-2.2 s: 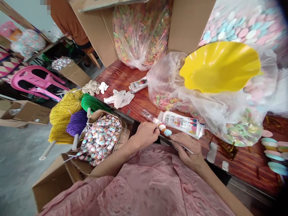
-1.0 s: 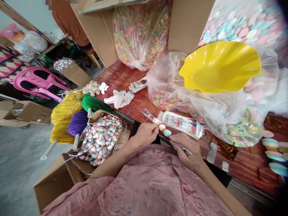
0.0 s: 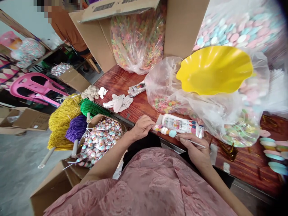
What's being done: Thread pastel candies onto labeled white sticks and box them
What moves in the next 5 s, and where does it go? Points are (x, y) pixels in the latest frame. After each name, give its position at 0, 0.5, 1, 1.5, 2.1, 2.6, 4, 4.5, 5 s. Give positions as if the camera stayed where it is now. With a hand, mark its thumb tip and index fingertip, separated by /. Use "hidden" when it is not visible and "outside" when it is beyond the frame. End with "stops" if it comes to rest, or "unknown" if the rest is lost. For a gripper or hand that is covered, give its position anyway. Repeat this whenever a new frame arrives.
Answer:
candy skewer with blue end candy: (171, 133) (170, 132) (172, 133) (176, 133) (176, 134) (170, 132) (181, 125) (192, 124) (189, 122)
clear printed candy wrapper: (153, 127) (155, 128) (157, 127) (148, 120) (149, 121) (145, 118) (174, 123) (189, 125) (189, 124)
left hand: (155, 126)/(155, 127) (161, 137)/(156, 129) (166, 137)/(161, 130) (174, 139)/(166, 132) (173, 144)/(176, 124) (164, 129)/(160, 128) (169, 125)/(168, 122) (189, 129)/(181, 124) (188, 124)/(180, 120)
right hand: (180, 139)/(178, 138) (182, 137)/(181, 135) (184, 142)/(179, 140) (188, 141)/(183, 140) (185, 138)/(181, 140) (181, 139)/(176, 138) (194, 131)/(189, 130) (212, 126)/(210, 124) (218, 126)/(215, 133)

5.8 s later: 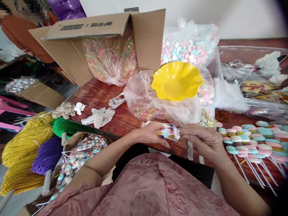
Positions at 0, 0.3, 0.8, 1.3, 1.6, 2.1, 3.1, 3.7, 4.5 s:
candy skewer with blue end candy: (165, 132) (165, 134) (166, 137) (172, 130) (172, 133) (163, 147) (178, 148) (171, 139) (173, 144)
clear printed candy wrapper: (167, 132) (165, 134) (164, 138) (170, 133) (170, 139) (158, 150) (175, 151) (169, 142) (171, 146)
gold twist tie: hidden hidden hidden hidden hidden hidden hidden (176, 133) (184, 140)
right hand: (184, 136)/(181, 135) (171, 137)/(168, 138) (175, 125)/(173, 129) (175, 126)/(176, 129) (175, 126)/(173, 128) (176, 145)/(171, 146) (234, 155)/(229, 157) (178, 136)/(171, 133) (180, 143)/(181, 146)

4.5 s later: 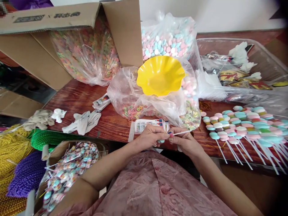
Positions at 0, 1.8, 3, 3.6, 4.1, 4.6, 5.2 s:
candy skewer with blue end candy: (162, 140) (130, 133) hidden hidden hidden hidden hidden
clear printed candy wrapper: (160, 142) (129, 134) hidden hidden hidden hidden hidden
gold twist tie: (171, 134) (133, 128) hidden hidden hidden hidden hidden
pink and white candy skewer: hidden hidden hidden hidden (176, 127) (183, 128) (224, 112)
left hand: (171, 136)/(166, 141) (138, 137)/(143, 129) (152, 129)/(151, 132) (149, 128)/(151, 129) (151, 127)/(147, 129) (150, 129)/(149, 129) (151, 127)/(152, 129)
right hand: (168, 137)/(169, 140) (133, 132)/(134, 132) (228, 153)/(226, 153) (230, 145)/(230, 148) (197, 138)/(195, 137) (206, 137)/(202, 135) (256, 116)/(252, 119)

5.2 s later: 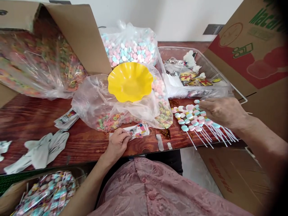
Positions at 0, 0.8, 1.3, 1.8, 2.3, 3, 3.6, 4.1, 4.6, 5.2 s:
pink and white candy skewer: (187, 108) (182, 109) (174, 118) (163, 128) (171, 122) (156, 133) (151, 136) (146, 139) (140, 141) (139, 140)
clear printed candy wrapper: (137, 131) (137, 130) (137, 131) (136, 132) (158, 131) (134, 133) stops
single pink candy: (175, 110) (172, 111) (162, 117) (150, 125) (158, 116) (141, 140) stops
left hand: (130, 135)/(131, 137) (129, 135)/(131, 137) (129, 135)/(132, 136) (129, 135)/(130, 136) (148, 130)/(149, 137) (124, 136)/(126, 138) (124, 134)/(124, 136) (123, 135)/(124, 138) (123, 135)/(124, 138) (124, 135)/(126, 136)
right hand: (206, 108)/(205, 111) (199, 106)/(196, 108) unknown

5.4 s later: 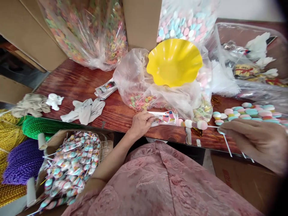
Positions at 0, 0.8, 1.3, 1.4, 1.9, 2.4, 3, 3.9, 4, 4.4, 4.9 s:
pink and white candy skewer: (195, 124) (184, 126) (186, 127) (185, 127) (180, 125) (187, 128) (182, 132) (183, 130) (181, 131) (182, 134) (182, 129)
clear printed candy wrapper: (164, 118) (162, 119) (165, 119) (164, 118) (164, 119) (165, 122) (162, 124) (162, 123) (161, 123) (162, 125) (163, 123)
single pink candy: (179, 122) (166, 120) hidden hidden hidden hidden hidden hidden hidden hidden hidden
left hand: (154, 118)/(155, 120) (154, 117)/(155, 118) (155, 117)/(156, 118) (155, 117)/(156, 118) (156, 120)/(156, 121) (156, 124)/(157, 122) (155, 123)/(156, 123) (155, 122)/(155, 124) (154, 121)/(155, 123) (156, 123)/(158, 123) (156, 123)/(159, 124)
right hand: (224, 130)/(218, 132) (204, 139)/(201, 137) (205, 138)/(203, 137) (205, 137)/(202, 137) (200, 137)/(196, 135) (206, 142)/(204, 140) (199, 143)/(198, 143) (204, 144)/(197, 141) (203, 145)/(195, 143) (206, 146)/(198, 144) (207, 139)/(198, 138)

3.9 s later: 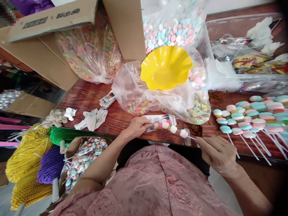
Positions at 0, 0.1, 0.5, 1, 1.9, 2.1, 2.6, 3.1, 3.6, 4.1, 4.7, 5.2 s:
pink and white candy skewer: (178, 131) (177, 132) (177, 135) (176, 130) (175, 130) (174, 131) (174, 130) (171, 131) (163, 131) (166, 123) (162, 127) (161, 123)
clear printed candy wrapper: (158, 125) (157, 125) (158, 127) (158, 125) (158, 130) (158, 130) (158, 127) (158, 130) (157, 130) (163, 122) (165, 125) (160, 123)
left hand: (151, 125)/(153, 127) (151, 124)/(152, 126) (152, 126)/(155, 126) (151, 125)/(155, 127) (149, 129)/(155, 129) (148, 128)/(155, 129) (150, 127)/(153, 128) (155, 132)/(158, 125) (160, 135)/(157, 134) (152, 128)/(155, 118) (158, 133)/(166, 127) (147, 123)/(148, 122)
right hand: (201, 144)/(192, 141) (201, 146)/(190, 143) (203, 147)/(193, 145) (201, 139)/(191, 138) (196, 131)/(191, 130) (196, 132)/(192, 132) (197, 134)/(191, 133) (199, 137)/(188, 137) (189, 136)/(181, 138) (185, 124)/(183, 126) (180, 125)/(174, 127) (177, 124)/(174, 126)

